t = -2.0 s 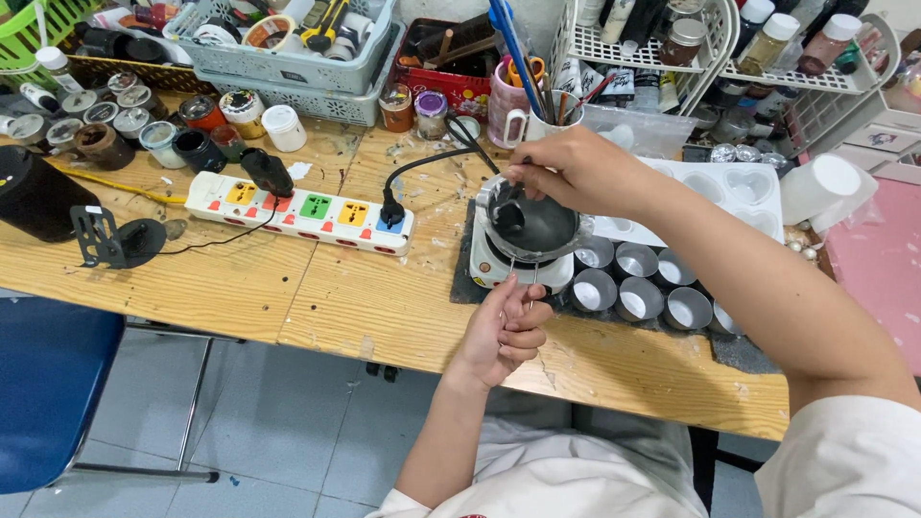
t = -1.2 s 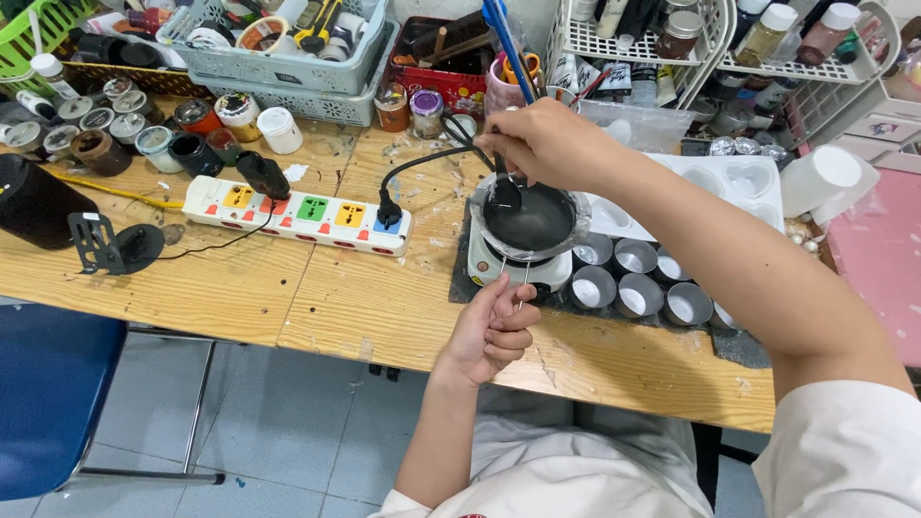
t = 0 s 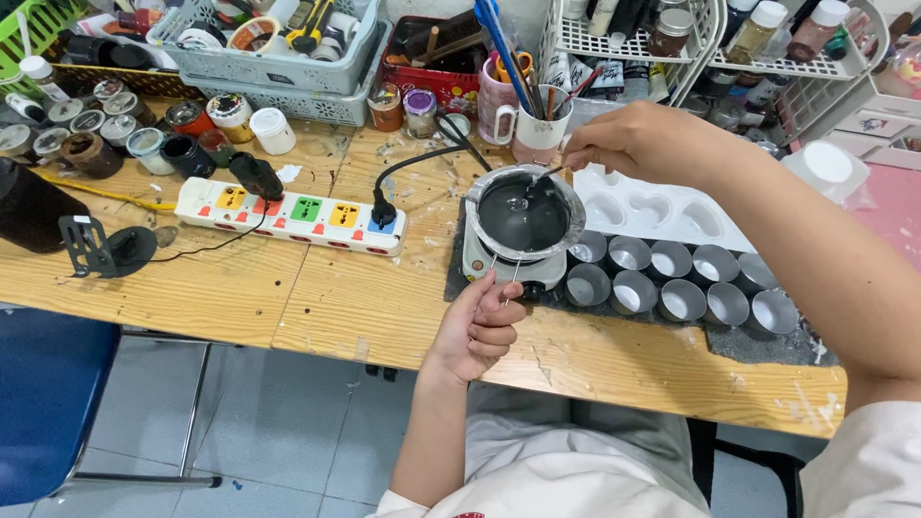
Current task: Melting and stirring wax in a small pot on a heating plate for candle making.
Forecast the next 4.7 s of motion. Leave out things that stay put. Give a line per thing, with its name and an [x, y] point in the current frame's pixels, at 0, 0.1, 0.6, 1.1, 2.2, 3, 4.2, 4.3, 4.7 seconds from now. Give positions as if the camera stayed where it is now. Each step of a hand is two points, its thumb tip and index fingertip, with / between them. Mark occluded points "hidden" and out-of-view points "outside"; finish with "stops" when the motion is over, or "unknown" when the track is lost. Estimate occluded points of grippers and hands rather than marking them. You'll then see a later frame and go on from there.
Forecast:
metal spoon: [547, 174] [557, 179] [569, 211] [552, 173] [569, 216] [562, 199] [582, 209] [583, 210] [573, 218]
left hand: [491, 270]/[503, 294] [493, 268]/[505, 295] [499, 271]/[512, 294] [497, 272]/[514, 294] [492, 270]/[507, 293] [509, 276]/[528, 299] stops
right hand: [577, 161]/[570, 157] [587, 166]/[580, 161] [588, 183]/[594, 201] [581, 170]/[573, 169] [592, 186]/[592, 200] [623, 171]/[603, 184] [645, 193]/[625, 204] [641, 194]/[622, 205] [614, 214]/[603, 222]

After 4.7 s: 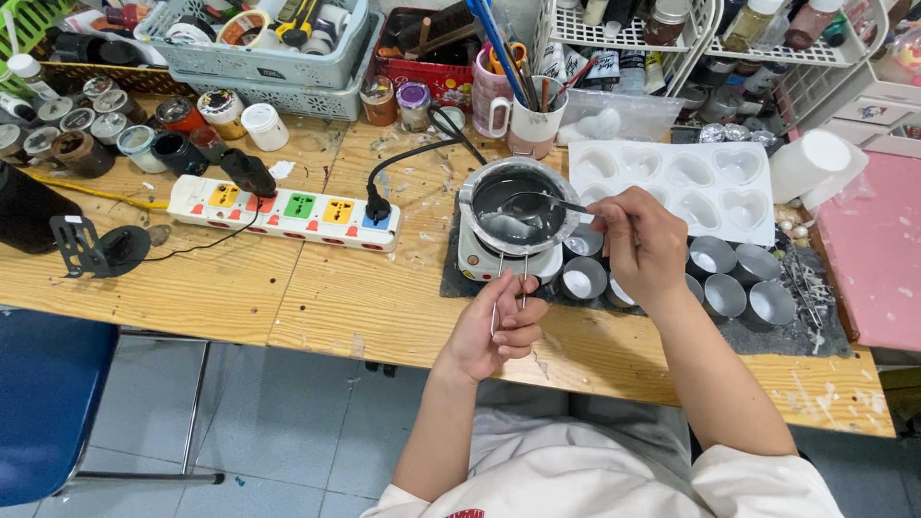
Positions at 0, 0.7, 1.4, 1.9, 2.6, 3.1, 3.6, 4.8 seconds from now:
right hand: [608, 202]/[598, 210] [605, 203]/[597, 212] [588, 217]/[586, 223] [572, 219]/[574, 219] [582, 206]/[581, 206] [575, 222]/[578, 220] [572, 230]/[577, 228] [629, 183]/[610, 190]

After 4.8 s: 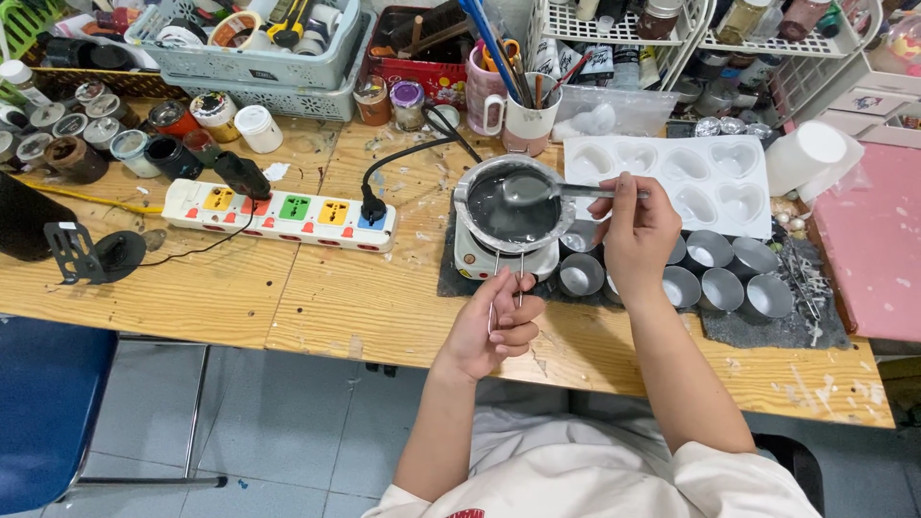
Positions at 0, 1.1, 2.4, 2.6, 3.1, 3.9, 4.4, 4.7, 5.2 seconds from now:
metal spoon: [564, 190] [565, 208] [562, 213] [560, 215] [548, 236] [564, 205] [547, 175] [533, 194] [553, 204]
right hand: [624, 180]/[606, 187] [618, 207]/[600, 214] [612, 194]/[592, 207] [609, 207]/[592, 213] [569, 232]/[568, 238] [618, 183]/[600, 198] [551, 163]/[567, 165] [539, 189]/[551, 189] [581, 183]/[576, 193]

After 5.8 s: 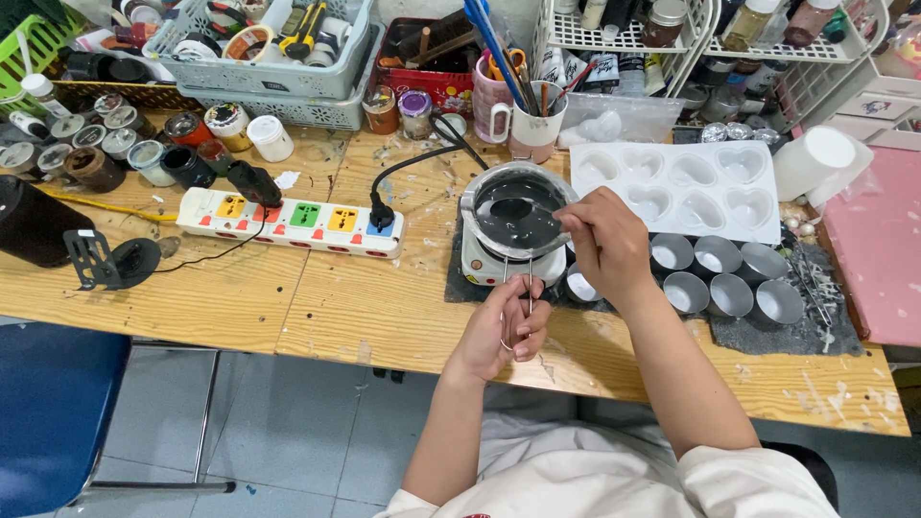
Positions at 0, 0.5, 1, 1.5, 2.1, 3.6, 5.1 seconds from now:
metal spoon: [544, 211] [531, 211] [557, 208] [571, 210] [555, 216] [564, 222] [546, 233]
right hand: [564, 212]/[562, 215] [547, 222]/[551, 221] [580, 203]/[580, 210] [604, 194]/[594, 203] [566, 226]/[571, 226] [617, 196]/[597, 211] [596, 224]/[579, 232]

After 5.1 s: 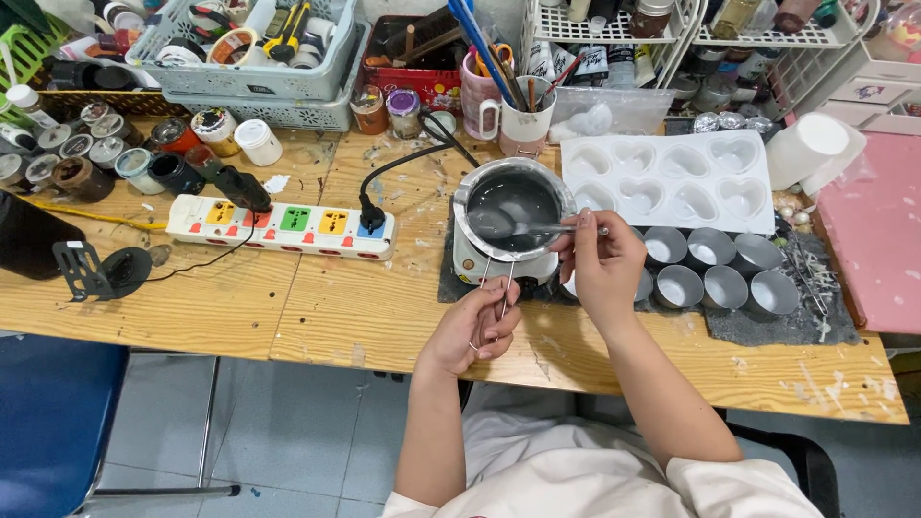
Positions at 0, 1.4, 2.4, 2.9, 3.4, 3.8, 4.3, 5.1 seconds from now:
metal spoon: [535, 227] [560, 245] [558, 238] [559, 250] [556, 249] [550, 251] [556, 237] [782, 237]
right hand: [585, 216]/[568, 226] [614, 246]/[597, 251] [623, 235]/[603, 241] [612, 259]/[597, 254] [606, 261]/[593, 257] [599, 274]/[591, 273] [622, 218]/[599, 232] [881, 253]/[847, 259]

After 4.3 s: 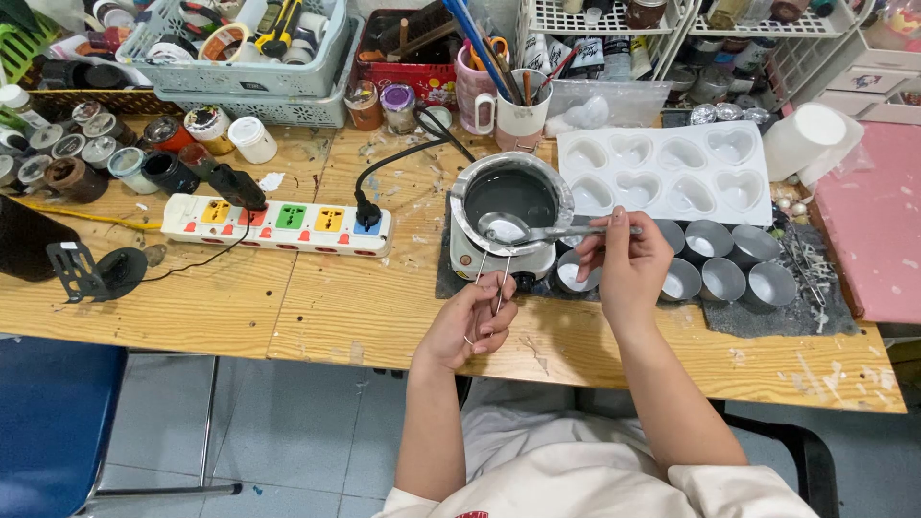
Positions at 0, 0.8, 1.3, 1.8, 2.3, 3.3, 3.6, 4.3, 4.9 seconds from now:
metal spoon: [553, 232] [780, 229] [857, 243] [631, 193] [559, 213] [542, 219] [547, 204] [544, 218] [547, 218]
right hand: [618, 212]/[596, 226] [879, 244]/[845, 250] [907, 265]/[885, 266] [700, 204]/[682, 206] [581, 195]/[571, 207] [578, 214]/[571, 220] [559, 216]/[563, 214] [600, 189]/[578, 207] [581, 212]/[573, 217]

